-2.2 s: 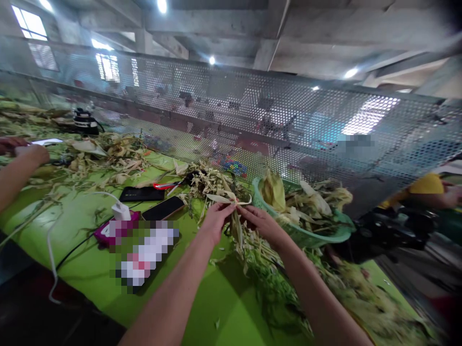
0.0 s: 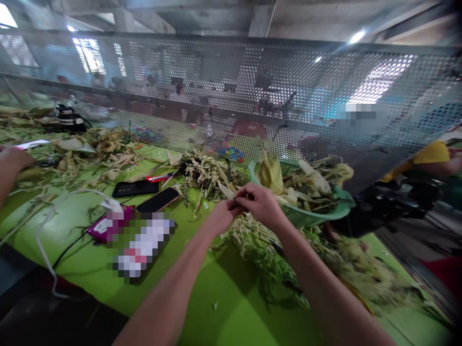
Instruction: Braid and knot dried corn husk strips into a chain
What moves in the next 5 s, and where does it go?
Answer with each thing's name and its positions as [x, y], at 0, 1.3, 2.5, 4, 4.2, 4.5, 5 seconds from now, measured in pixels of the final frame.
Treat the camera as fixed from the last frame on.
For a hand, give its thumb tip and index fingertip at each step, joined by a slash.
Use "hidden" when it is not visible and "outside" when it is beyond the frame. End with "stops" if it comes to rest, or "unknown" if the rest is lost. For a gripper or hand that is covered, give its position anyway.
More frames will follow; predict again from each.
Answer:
pale corn husk braid: [234, 200] [229, 191] [235, 193] [230, 190] [230, 190] [229, 190] [234, 193]
left hand: [247, 211]/[246, 212] [230, 190]/[233, 194] [234, 193]/[232, 200] [229, 188]/[232, 194] [227, 187]/[229, 194] [225, 187]/[231, 191] [234, 192]/[230, 194]
right hand: [237, 198]/[237, 199] [233, 202]/[236, 207] [239, 189]/[242, 194] [234, 193]/[237, 194] stops

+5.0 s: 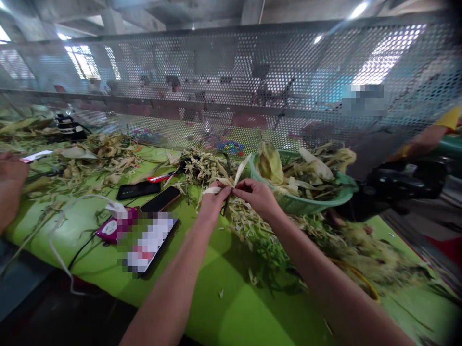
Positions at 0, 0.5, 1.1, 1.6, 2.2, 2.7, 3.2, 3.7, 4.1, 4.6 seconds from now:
left hand: [233, 187]/[228, 188] [233, 186]/[229, 189] [234, 188]/[231, 189] [240, 191]/[238, 191] [225, 183]/[228, 186] [234, 187]/[231, 192] [234, 190]/[231, 193] [236, 189]/[234, 190] [240, 190]/[238, 193] [230, 186]/[230, 191]
right hand: [232, 190]/[235, 192] [234, 191]/[234, 192] [233, 188]/[234, 186] [238, 183]/[242, 186] [237, 189]/[239, 191] [239, 186]/[239, 189] [238, 192]/[240, 194] [237, 188]/[238, 188] [236, 186]/[240, 189] [234, 189]/[235, 192]

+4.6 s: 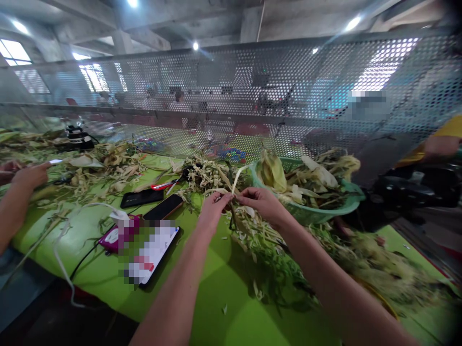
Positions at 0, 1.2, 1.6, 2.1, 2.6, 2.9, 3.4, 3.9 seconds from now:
pale corn husk braid: [233, 196] [222, 192] [216, 187] [220, 190] [220, 191] [227, 194] [231, 192] [231, 195]
left hand: [233, 194]/[232, 199] [222, 189]/[221, 191] [218, 188]/[216, 187] [224, 191]/[220, 189] [223, 190]/[221, 189] [231, 195]/[230, 193] [237, 196]/[234, 196] [234, 202]/[232, 199]
right hand: [237, 197]/[238, 200] [233, 201]/[235, 199] [238, 217]/[235, 214] [221, 208]/[225, 207] [219, 213]/[228, 217] [237, 198]/[238, 203] [241, 196]/[240, 195] [243, 201]/[239, 198]

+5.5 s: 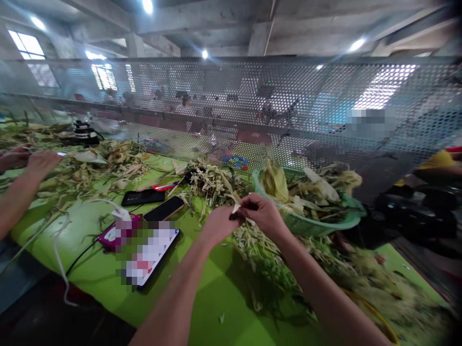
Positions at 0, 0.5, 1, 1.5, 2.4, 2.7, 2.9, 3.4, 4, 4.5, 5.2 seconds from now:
left hand: [243, 218]/[243, 220] [247, 214]/[249, 216] [246, 212]/[249, 218] [243, 212]/[242, 215] [233, 212]/[232, 203] [234, 210]/[232, 206] [239, 211]/[235, 207] [237, 207]/[234, 206] [237, 205]/[234, 205] [226, 205]/[225, 205] [237, 201]/[239, 209]
right hand: [237, 208]/[239, 208] [239, 203]/[245, 203] [252, 194]/[251, 197] [240, 209]/[238, 208] [248, 206]/[244, 210] [249, 207]/[244, 210] [246, 208]/[242, 210] [240, 212]/[236, 204] [247, 209]/[243, 204] [252, 206]/[249, 203] [248, 199]/[249, 190]

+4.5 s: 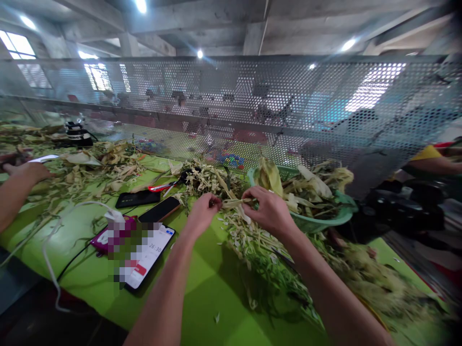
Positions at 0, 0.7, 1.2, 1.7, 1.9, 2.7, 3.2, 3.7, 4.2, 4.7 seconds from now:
pale corn husk braid: [231, 202] [233, 196] [234, 198] [237, 200] [241, 201] [240, 203] [242, 205] [233, 200] [238, 202] [240, 205]
left hand: [220, 204]/[220, 204] [231, 200]/[233, 207] [231, 203]/[231, 199] [234, 208]/[237, 203] [236, 209]/[240, 203] [242, 210]/[244, 219] [248, 214]/[247, 220] [233, 200]/[233, 200] [242, 204]/[239, 207] [242, 212]/[238, 214]
right hand: [246, 204]/[244, 201] [242, 198]/[243, 188] [240, 201]/[240, 194] [240, 196]/[241, 199] [245, 192]/[251, 198] [240, 198]/[242, 200] [245, 193]/[244, 191] [239, 200]/[241, 205] [241, 198]/[241, 199] [241, 198]/[243, 201]

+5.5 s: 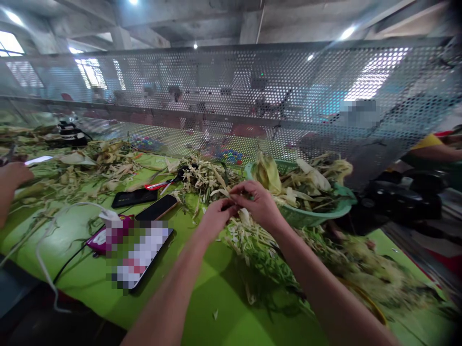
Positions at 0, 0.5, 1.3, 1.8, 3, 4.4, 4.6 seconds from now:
pale corn husk braid: [234, 200] [237, 197] [228, 202] [223, 194] [214, 195] [227, 197] [227, 196]
left hand: [240, 206]/[239, 212] [238, 201]/[236, 202] [238, 206]/[234, 206] [225, 194]/[215, 191] [217, 191]/[211, 191] [229, 200]/[228, 198] [228, 199]/[229, 199]
right hand: [235, 195]/[234, 196] [237, 191]/[240, 194] [233, 197]/[231, 197] [225, 203]/[226, 207] [230, 213]/[229, 215] [231, 198]/[231, 199] [233, 197]/[232, 197]

